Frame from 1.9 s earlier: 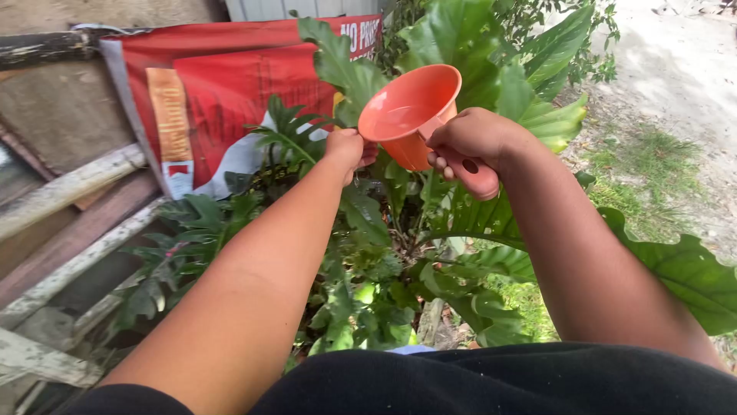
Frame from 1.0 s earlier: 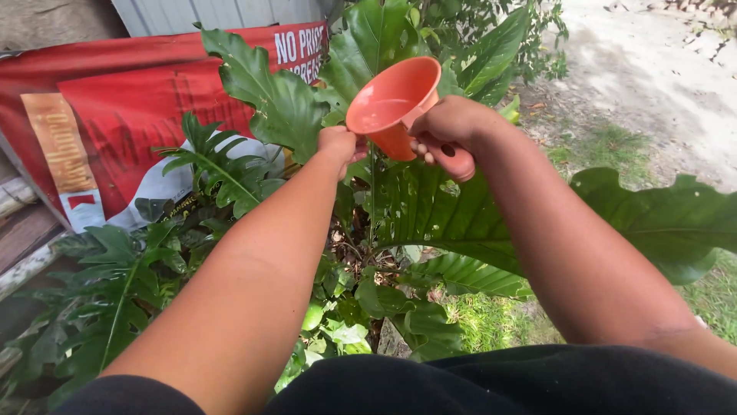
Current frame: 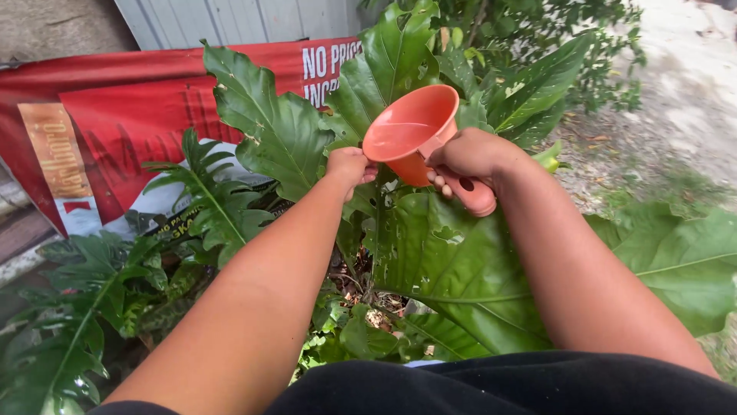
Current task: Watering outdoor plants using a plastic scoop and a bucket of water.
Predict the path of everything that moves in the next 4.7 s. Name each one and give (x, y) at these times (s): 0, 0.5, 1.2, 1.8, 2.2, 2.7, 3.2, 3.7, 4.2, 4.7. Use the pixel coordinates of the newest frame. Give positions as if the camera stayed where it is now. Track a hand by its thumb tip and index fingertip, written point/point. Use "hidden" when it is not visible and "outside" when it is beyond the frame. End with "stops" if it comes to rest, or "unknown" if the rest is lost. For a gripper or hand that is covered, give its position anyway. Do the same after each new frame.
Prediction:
orange plastic water scoop: (417, 136) (441, 135) (435, 143) (437, 141) (442, 136) (439, 136) (457, 136) (516, 121) (502, 125) (460, 134)
left hand: (371, 158)/(375, 158) (375, 164)/(377, 165) (372, 169)/(375, 171) (381, 172)/(383, 173) (387, 163)/(389, 166) (383, 161)/(387, 162) (386, 154)/(393, 156) (415, 148)/(416, 152) (422, 225)/(414, 237) (356, 207)/(356, 215)
right hand: (433, 161)/(435, 174) (458, 159)/(460, 172) (452, 170)/(451, 182) (453, 174)/(451, 184) (458, 169)/(456, 181) (458, 160)/(457, 173) (482, 141)/(474, 150) (536, 126)/(528, 130) (517, 141)/(515, 147) (485, 154)/(484, 160)

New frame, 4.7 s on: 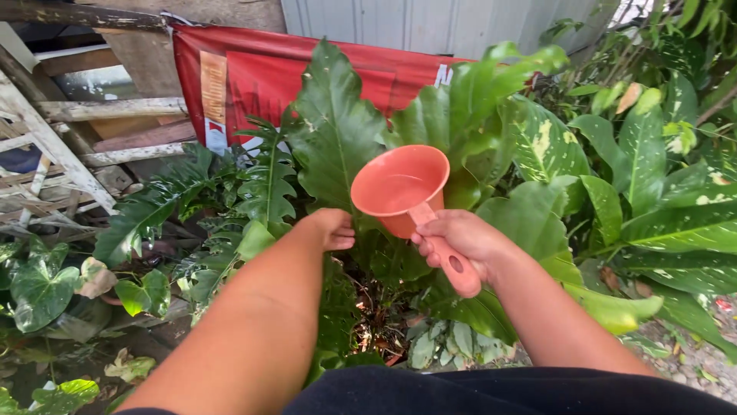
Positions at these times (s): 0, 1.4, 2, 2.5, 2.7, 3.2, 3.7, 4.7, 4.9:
orange plastic water scoop: (404, 194) (424, 131) (423, 129) (421, 132) (422, 134) (416, 131) (422, 124) (657, 34) (694, 64)
left hand: (351, 218)/(352, 224) (367, 164)/(373, 168) (370, 168)/(375, 173) (371, 167)/(377, 172) (371, 168)/(377, 172) (369, 167)/(375, 170) (377, 157)/(382, 161) (553, 66)/(552, 72) (589, 96)/(587, 106)
right hand: (422, 226)/(418, 231) (440, 163)/(442, 176) (439, 165)/(437, 171) (438, 166)/(437, 173) (438, 168)/(437, 174) (433, 167)/(433, 174) (438, 159)/(438, 166) (657, 71)/(644, 85) (691, 102)/(683, 116)

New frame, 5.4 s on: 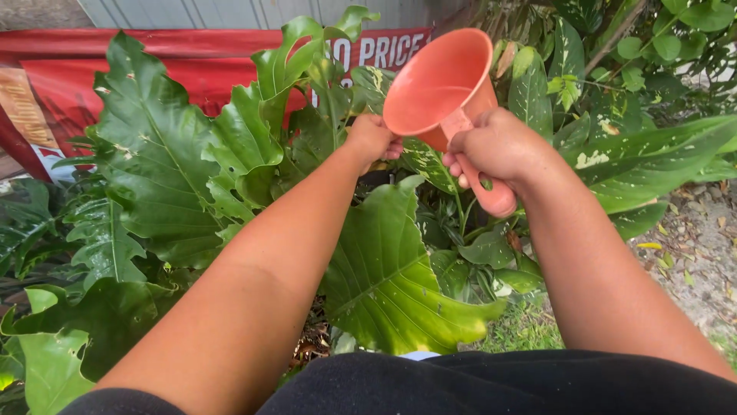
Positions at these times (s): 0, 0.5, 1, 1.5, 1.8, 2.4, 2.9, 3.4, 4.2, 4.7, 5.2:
orange plastic water scoop: (443, 96) (404, 101) (430, 92) (518, 68) (556, 62) (601, 56) (597, 55) (578, 51) (591, 48) (645, 33) (679, 26)
left hand: (397, 129)/(399, 134) (373, 130)/(378, 138) (386, 133)/(389, 140) (445, 113)/(445, 121) (478, 108)/(477, 121) (519, 100)/(521, 107) (517, 102)/(519, 108) (504, 96)/(507, 106) (522, 88)/(522, 98) (563, 82)/(566, 87) (586, 71)/(587, 74)
right hand: (454, 142)/(450, 151) (415, 145)/(415, 155) (442, 132)/(442, 142) (531, 106)/(524, 114) (570, 99)/(561, 105) (613, 91)/(603, 97) (609, 92)/(600, 98) (590, 88)/(583, 93) (601, 81)/(594, 89) (656, 65)/(648, 71) (689, 53)/(679, 64)

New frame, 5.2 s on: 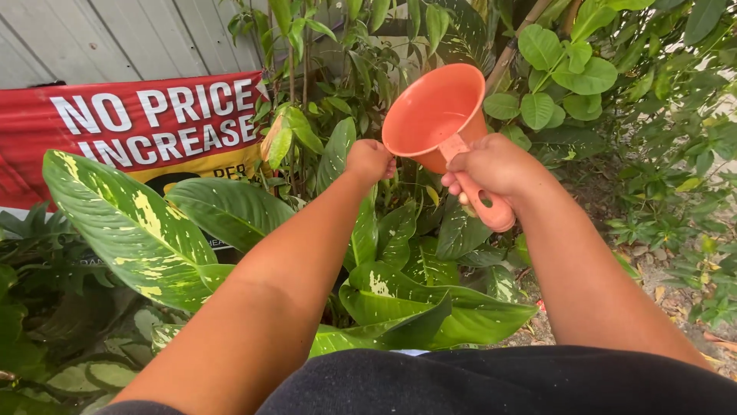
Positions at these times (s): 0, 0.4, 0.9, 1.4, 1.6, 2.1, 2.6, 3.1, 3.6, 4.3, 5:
orange plastic water scoop: (439, 122) (457, 107) (472, 63) (516, 62) (513, 66) (463, 83) (398, 121) (321, 158) (262, 189) (240, 187) (296, 173)
left hand: (391, 150)/(391, 155) (402, 146)/(406, 151) (419, 100)/(423, 107) (458, 108)/(463, 106) (454, 110)/(460, 110) (414, 127)/(413, 129) (360, 159)/(359, 162) (299, 190)/(298, 193) (252, 214)/(254, 216) (233, 212)/(239, 221) (280, 196)/(287, 204)
right hand: (453, 163)/(448, 173) (468, 153)/(464, 154) (476, 107)/(473, 113) (513, 101)/(510, 103) (513, 107)/(509, 114) (472, 128)/(467, 128) (416, 165)/(414, 169) (350, 206)/(346, 206) (295, 240)/(296, 240) (276, 241)/(279, 238) (327, 233)/(329, 231)

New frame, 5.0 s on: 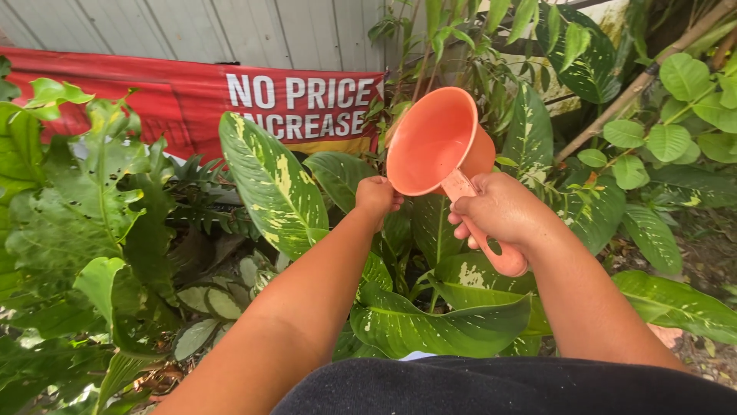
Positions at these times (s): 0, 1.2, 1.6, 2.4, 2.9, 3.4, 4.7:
orange plastic water scoop: (440, 151) (408, 161) (366, 162) (376, 171) (409, 166) (437, 162) (399, 159)
left hand: (394, 179)/(398, 187) (366, 190)/(372, 196) (335, 194)/(337, 195) (344, 205)/(345, 210) (370, 202)/(371, 206) (392, 196)/(393, 199) (361, 195)/(369, 200)
right hand: (457, 206)/(454, 207) (429, 213)/(426, 214) (394, 213)/(392, 213) (406, 217)/(406, 217) (436, 216)/(436, 216) (463, 213)/(460, 215) (427, 213)/(423, 212)

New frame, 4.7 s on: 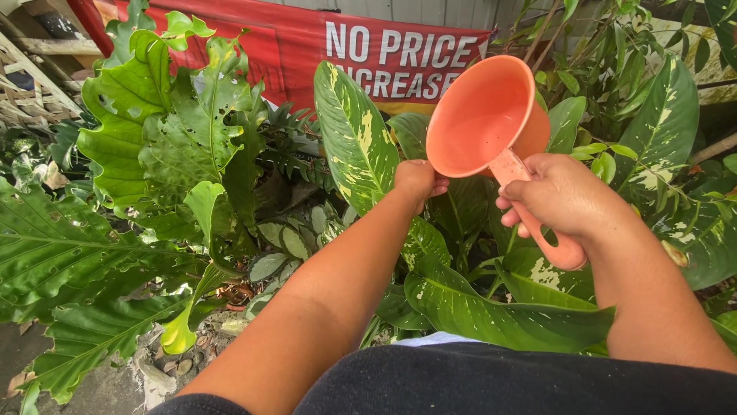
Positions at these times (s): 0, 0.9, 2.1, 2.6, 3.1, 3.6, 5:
orange plastic water scoop: (488, 127) (563, 127) (514, 131) (474, 129) (478, 119) (499, 117) (531, 113)
left hand: (436, 162)/(443, 168) (493, 162)/(497, 168) (456, 160)/(465, 166) (424, 160)/(430, 164) (427, 156)/(431, 158) (443, 153)/(448, 158) (462, 141)/(476, 135)
right hand: (507, 190)/(503, 189) (575, 198)/(570, 194) (526, 201)/(524, 196) (488, 196)/(487, 195) (494, 186)/(493, 185) (514, 184)/(512, 184) (541, 185)/(539, 181)

